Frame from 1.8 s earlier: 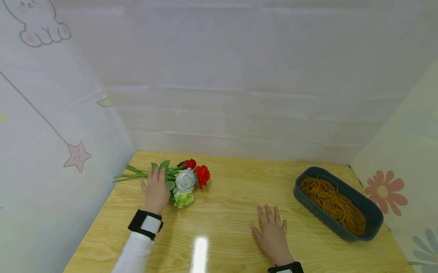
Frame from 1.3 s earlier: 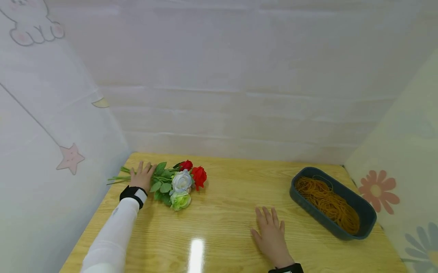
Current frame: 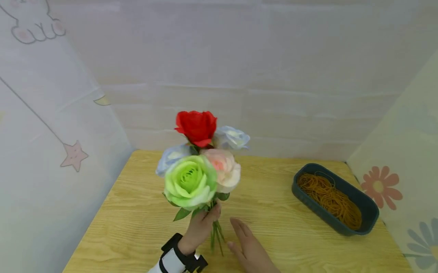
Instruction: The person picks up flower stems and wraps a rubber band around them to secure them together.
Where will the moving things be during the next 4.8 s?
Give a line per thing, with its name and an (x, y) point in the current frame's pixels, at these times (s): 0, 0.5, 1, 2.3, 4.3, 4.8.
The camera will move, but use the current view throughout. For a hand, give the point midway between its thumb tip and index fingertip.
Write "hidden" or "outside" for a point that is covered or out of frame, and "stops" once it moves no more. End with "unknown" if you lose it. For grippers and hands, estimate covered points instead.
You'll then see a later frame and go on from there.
bunch of artificial roses: hidden (187, 178) (190, 178) (199, 175) (180, 171) (180, 171)
right hand: (234, 230) (240, 235) (240, 239) (242, 248) unknown

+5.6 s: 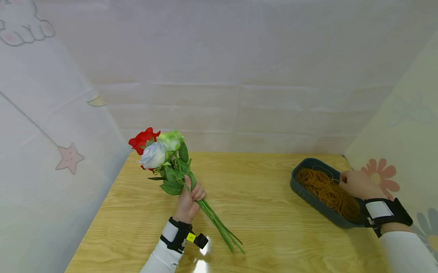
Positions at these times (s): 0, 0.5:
yellow rubber band: (335, 181) (298, 195)
right hand: (347, 186) (314, 194)

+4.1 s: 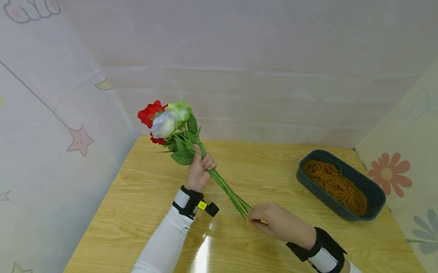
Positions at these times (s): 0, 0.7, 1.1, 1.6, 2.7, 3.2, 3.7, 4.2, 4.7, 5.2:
bunch of artificial roses: (185, 143) (192, 141) (191, 139) (201, 139) (203, 139) (203, 139) (216, 144) (236, 153) (228, 151) (206, 143)
yellow rubber band: (248, 223) (255, 216) (255, 211) (251, 201) (249, 196) (252, 196) (248, 184) (251, 172) (256, 175) (249, 177)
left hand: (201, 152) (207, 150) (207, 146) (216, 149) (220, 147) (220, 147) (232, 156) (249, 170) (240, 160) (222, 145)
right hand: (254, 227) (260, 217) (261, 210) (254, 195) (255, 194) (257, 193) (253, 177) (257, 161) (266, 164) unknown

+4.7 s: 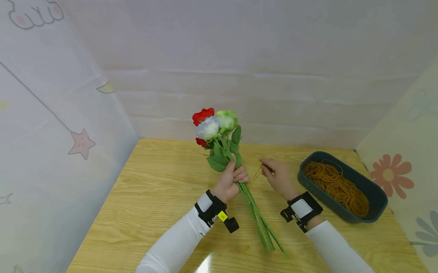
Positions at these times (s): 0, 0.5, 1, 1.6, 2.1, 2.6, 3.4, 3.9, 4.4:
bunch of artificial roses: (226, 152) (204, 144) (192, 140) (222, 140) (214, 146) (206, 151) (209, 138) (214, 137) (202, 148)
yellow rubber band: (255, 177) (247, 178) (238, 180) (258, 177) (260, 180) (252, 183) (248, 189) (254, 193) (255, 201)
left hand: (238, 161) (220, 146) (218, 146) (236, 157) (230, 158) (223, 151) (228, 150) (230, 149) (215, 152)

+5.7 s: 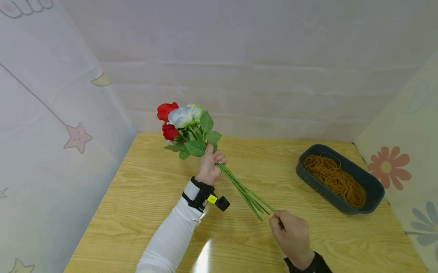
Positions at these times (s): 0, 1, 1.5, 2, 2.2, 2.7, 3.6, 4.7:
bunch of artificial roses: (198, 139) (211, 138) (232, 145) (242, 150) (244, 153) (241, 149) (236, 146) (230, 147)
yellow rubber band: (257, 208) (251, 199) (249, 194) (252, 191) (254, 191) (243, 209) (241, 205) hidden
left hand: (214, 142) (230, 149) (247, 160) (255, 165) (258, 169) (253, 164) (250, 160) (246, 165)
right hand: (281, 220) (267, 204) (262, 184) (266, 170) (269, 167) (261, 191) (256, 193) (246, 212)

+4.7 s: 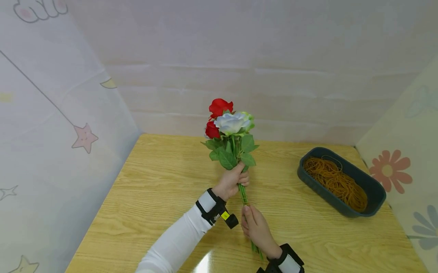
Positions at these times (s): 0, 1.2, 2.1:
bunch of artificial roses: (232, 149) (219, 173) (220, 180)
left hand: (248, 166) (244, 185) (240, 194)
right hand: (247, 212) (255, 224) (252, 232)

